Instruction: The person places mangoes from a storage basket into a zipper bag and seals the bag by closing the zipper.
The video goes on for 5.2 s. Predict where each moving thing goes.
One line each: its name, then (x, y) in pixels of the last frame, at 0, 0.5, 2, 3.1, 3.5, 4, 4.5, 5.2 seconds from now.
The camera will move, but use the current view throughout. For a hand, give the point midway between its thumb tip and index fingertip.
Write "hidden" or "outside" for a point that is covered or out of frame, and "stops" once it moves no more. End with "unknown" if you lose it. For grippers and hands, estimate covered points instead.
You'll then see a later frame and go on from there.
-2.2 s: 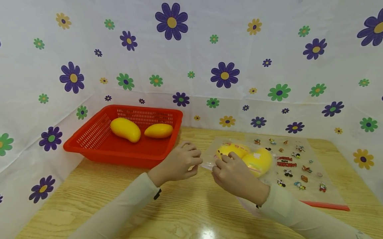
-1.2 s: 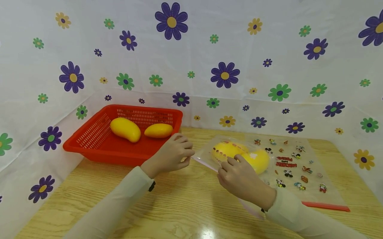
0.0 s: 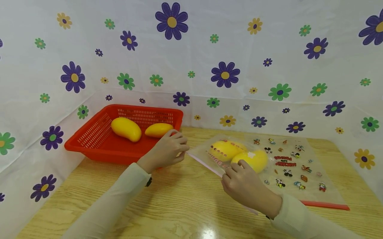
clear pink-zipper bag with two mangoes: (233, 160) (232, 159) (232, 161) (233, 164) (232, 167) (231, 167) (231, 167) (228, 169)
left hand: (181, 150) (179, 149) (195, 156) (191, 150) (188, 148) (187, 146) (189, 155) (190, 162)
right hand: (220, 174) (222, 178) (222, 179) (225, 186) (224, 189) (223, 191) (220, 195) (228, 164)

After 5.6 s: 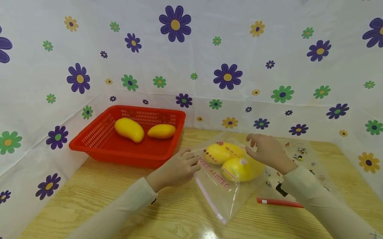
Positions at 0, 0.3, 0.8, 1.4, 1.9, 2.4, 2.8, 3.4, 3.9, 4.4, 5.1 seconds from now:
clear pink-zipper bag with two mangoes: (230, 171) (230, 171) (229, 170) (227, 168) (226, 165) (224, 160) (223, 159) (227, 159) (226, 155) (220, 153) (219, 153)
left hand: (190, 166) (189, 169) (189, 166) (189, 152) (190, 145) (189, 139) (189, 138) (195, 139) (197, 131) (192, 127) (188, 131)
right hand: (237, 144) (240, 144) (239, 146) (244, 152) (245, 154) (243, 152) (243, 151) (246, 151) (246, 150) (240, 149) (242, 149)

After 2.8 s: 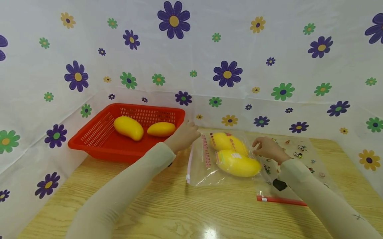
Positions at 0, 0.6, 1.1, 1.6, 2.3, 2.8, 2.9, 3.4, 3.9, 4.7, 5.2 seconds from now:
clear pink-zipper bag with two mangoes: (223, 157) (227, 157) (225, 153) (220, 151) stops
left hand: (189, 136) (194, 137) (197, 129) (191, 125) (187, 129) unknown
right hand: (243, 149) (246, 149) (246, 148) (240, 147) (242, 147) (245, 149) (246, 150) (255, 162) (263, 183) (270, 196) (274, 196)

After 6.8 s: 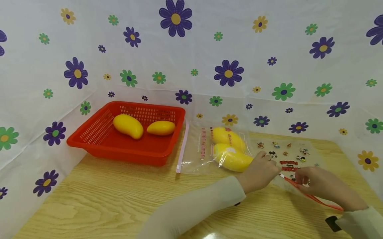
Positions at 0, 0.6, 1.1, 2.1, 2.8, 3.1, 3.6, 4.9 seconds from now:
clear red-zipper bag with cartoon print: (293, 170) (298, 170) (299, 169) (294, 172) (292, 172) (290, 173) (286, 172) (281, 172)
left hand: (266, 169) (274, 171) (260, 163) (261, 171) (256, 171) (250, 171) (246, 170) (248, 179)
right hand: (284, 183) (287, 184) (282, 179) (275, 178) (268, 180) (272, 171) (275, 155) (268, 151)

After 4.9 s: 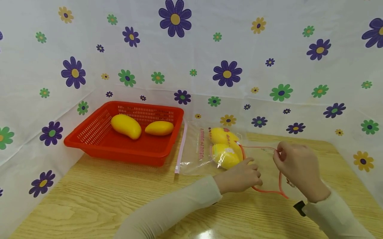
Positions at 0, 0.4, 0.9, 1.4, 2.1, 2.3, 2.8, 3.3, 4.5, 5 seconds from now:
left hand: (246, 179) (239, 182) (238, 177) (224, 171) (191, 157) (185, 146) (171, 122) (165, 112) (163, 120) (164, 125)

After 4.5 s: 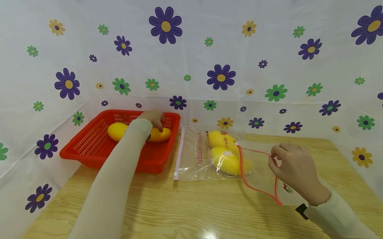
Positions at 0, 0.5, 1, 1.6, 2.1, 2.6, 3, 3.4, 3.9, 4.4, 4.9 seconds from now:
left hand: (160, 126) (162, 131) (160, 130) (159, 133) (159, 132) (159, 133) (158, 134) (158, 134) (158, 134) (157, 131) (156, 128)

